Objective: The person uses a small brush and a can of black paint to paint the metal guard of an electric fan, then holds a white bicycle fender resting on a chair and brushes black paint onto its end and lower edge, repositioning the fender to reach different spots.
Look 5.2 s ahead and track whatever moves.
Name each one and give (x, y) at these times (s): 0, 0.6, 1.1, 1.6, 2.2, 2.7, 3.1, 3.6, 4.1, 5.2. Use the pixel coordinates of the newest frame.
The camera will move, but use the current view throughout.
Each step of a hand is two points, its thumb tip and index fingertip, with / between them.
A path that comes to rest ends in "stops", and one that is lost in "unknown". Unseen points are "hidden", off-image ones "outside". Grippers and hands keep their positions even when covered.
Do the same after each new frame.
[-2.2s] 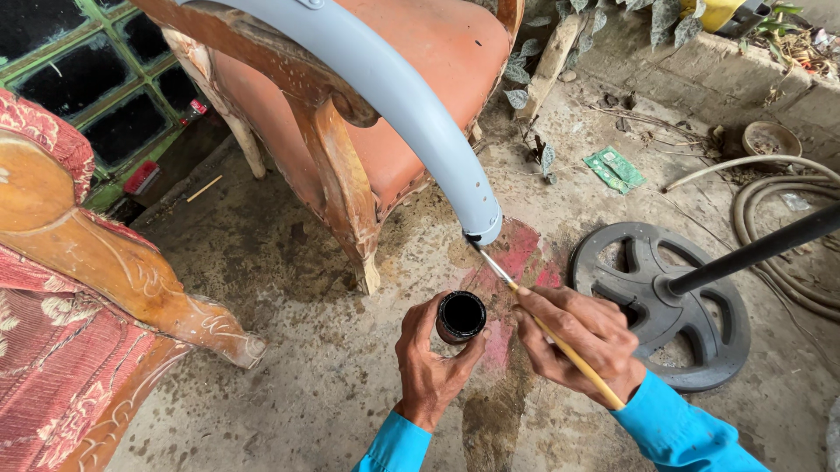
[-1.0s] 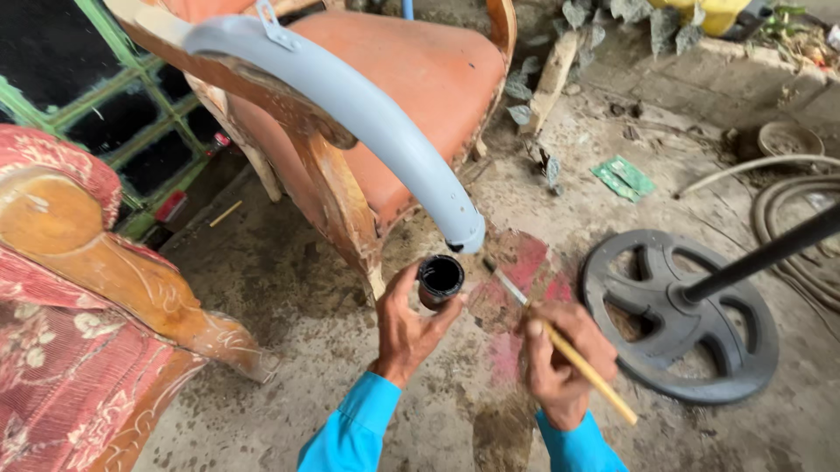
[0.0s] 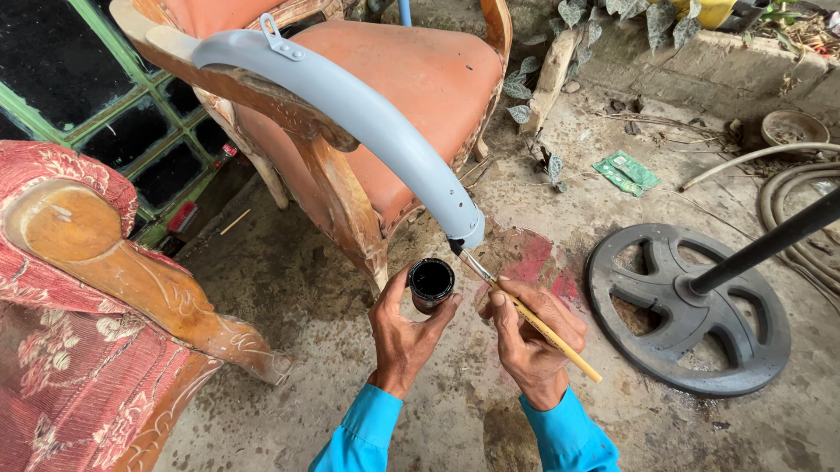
small can of black paint: (430, 283) (431, 283) (431, 282) (431, 283) (429, 319) (438, 362) (438, 372) stops
small wooden-handled paintbrush: (529, 315) (543, 312) (537, 311) (520, 317) (582, 302) (517, 324) (512, 313) (517, 298) (520, 300) (518, 305)
left hand: (460, 294)/(430, 260) (459, 294)/(428, 257) (460, 292)/(428, 255) (458, 294)/(427, 259) (462, 311)/(428, 279) (474, 349)/(440, 319) (452, 376)/(432, 323) (368, 186)/(405, 168) (363, 167)/(423, 146) (362, 157)/(405, 134)
right hand: (501, 291)/(504, 278) (516, 288)/(519, 276) (511, 289)/(515, 276) (494, 295)/(499, 281) (560, 278)/(560, 277) (494, 306)/(493, 307) (492, 299)/(490, 299) (493, 276)/(492, 276) (494, 277)/(495, 276) (487, 281)/(488, 280)

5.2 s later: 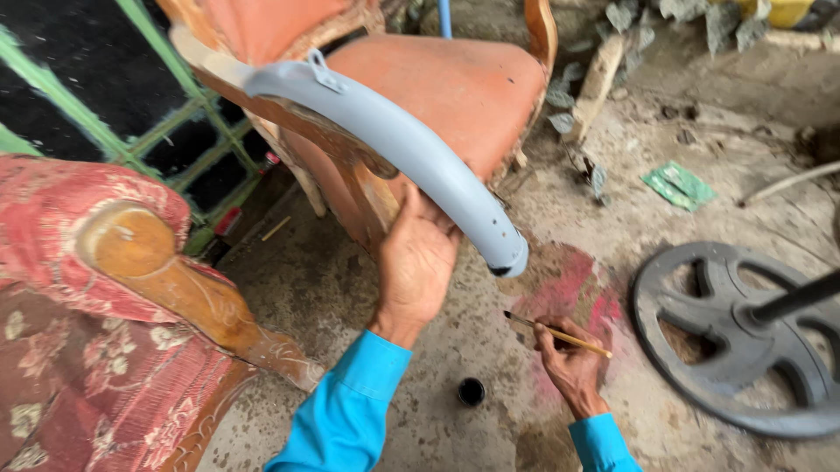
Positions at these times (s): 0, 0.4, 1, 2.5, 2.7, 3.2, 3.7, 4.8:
small wooden-handled paintbrush: (558, 334) (543, 357) (499, 383) (486, 382) (495, 376) (536, 349) (640, 355) (589, 349)
left hand: (402, 185)/(445, 159) (397, 178)/(418, 169) (449, 243)/(457, 255) (432, 235)/(453, 230) (426, 231)/(452, 229) (434, 231)/(453, 233) (451, 234)/(465, 227) (466, 239)/(473, 229)
right hand: (526, 307)/(526, 305) (510, 335)/(511, 332) (466, 370)/(464, 364) (452, 371)/(455, 368) (459, 364)/(461, 362) (510, 331)/(501, 329) (618, 331)/(614, 317) (562, 326)/(565, 312)

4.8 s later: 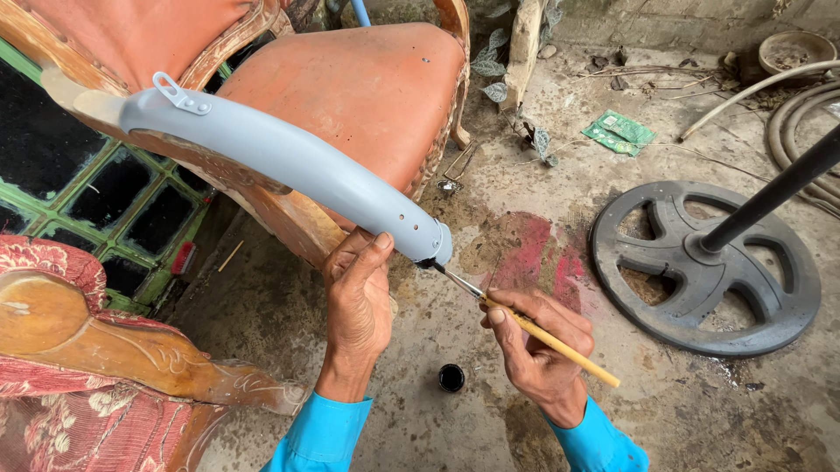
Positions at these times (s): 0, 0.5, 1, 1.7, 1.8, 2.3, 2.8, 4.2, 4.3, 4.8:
small wooden-handled paintbrush: (525, 324) (536, 307) (529, 311) (534, 304) (541, 302) (551, 265) (543, 247) (537, 258) (537, 259) (537, 265)
right hand: (495, 307)/(497, 291) (509, 290)/(507, 278) (500, 292)/(496, 280) (506, 286)/(503, 277) (514, 282)/(510, 272) (518, 245)/(514, 238) (506, 230)/(501, 224) (500, 241)/(498, 240) stops

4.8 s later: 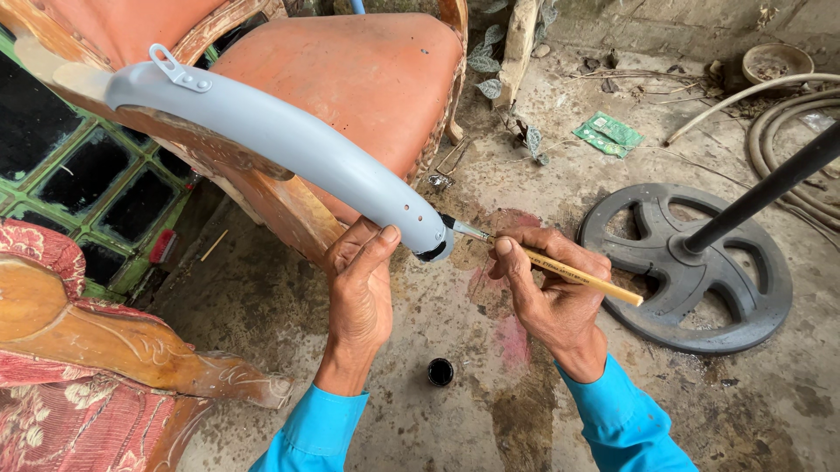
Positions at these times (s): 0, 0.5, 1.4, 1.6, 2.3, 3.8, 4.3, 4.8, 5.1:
small wooden-handled paintbrush: (541, 260) (541, 266) (534, 280) (535, 284) (532, 297) (519, 322) (517, 329) (510, 338) (506, 335)
right hand: (506, 241)/(500, 240) (504, 244)/(499, 244) (499, 254)/(496, 252) (497, 255)/(496, 254) (492, 266)/(491, 264) (477, 287)/(477, 280) (476, 298)/(474, 289) (474, 318)/(473, 302) (471, 317)/(470, 301)

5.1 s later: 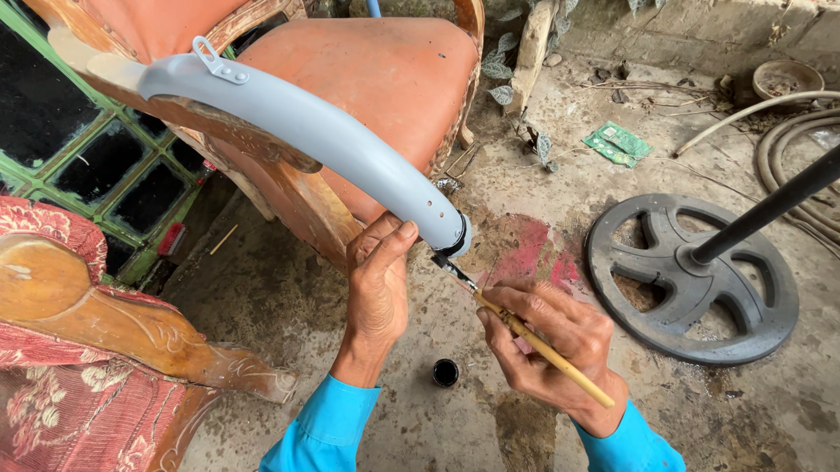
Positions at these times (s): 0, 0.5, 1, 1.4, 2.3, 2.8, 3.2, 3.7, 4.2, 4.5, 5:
small wooden-handled paintbrush: (524, 330) (520, 322) (524, 323) (528, 318) (540, 315) (565, 296) (556, 270) (555, 296) (548, 269) (565, 264) (566, 258)
left hand: (405, 226)/(420, 212) (403, 226)/(418, 210) (403, 227)/(417, 206) (403, 227)/(417, 206) (402, 229)/(417, 208) (402, 231)/(414, 205) (400, 230)/(414, 206) (396, 231)/(411, 210) (393, 231)/(404, 226) (393, 231)/(406, 208) (389, 234)/(400, 210)
right hand: (489, 312)/(489, 295) (486, 302)/(487, 284) (490, 302)/(492, 288) (496, 297)/(498, 283) (504, 294)/(509, 281) (532, 269)/(533, 258) (521, 246)/(520, 239) (519, 273)/(516, 266) (520, 254)/(516, 242) (534, 248)/(529, 242) (536, 245)/(529, 237)

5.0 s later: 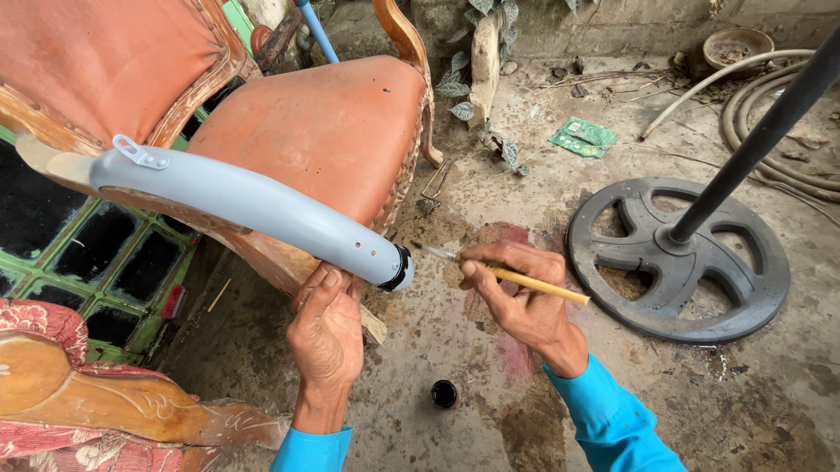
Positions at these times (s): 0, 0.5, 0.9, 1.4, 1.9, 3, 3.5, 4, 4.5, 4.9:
small wooden-handled paintbrush: (500, 273) (493, 277) (492, 296) (513, 291) (485, 322) (501, 292) (493, 322) (491, 330) (471, 350) (459, 368)
right hand: (469, 265)/(463, 258) (463, 269)/(459, 261) (461, 290)/(456, 280) (479, 281)/(470, 276) (454, 307)/(449, 300) (472, 285)/(467, 281) (461, 304)/(455, 300) (460, 308)/(455, 305) (446, 322)/(440, 317) (432, 345)/(426, 340)

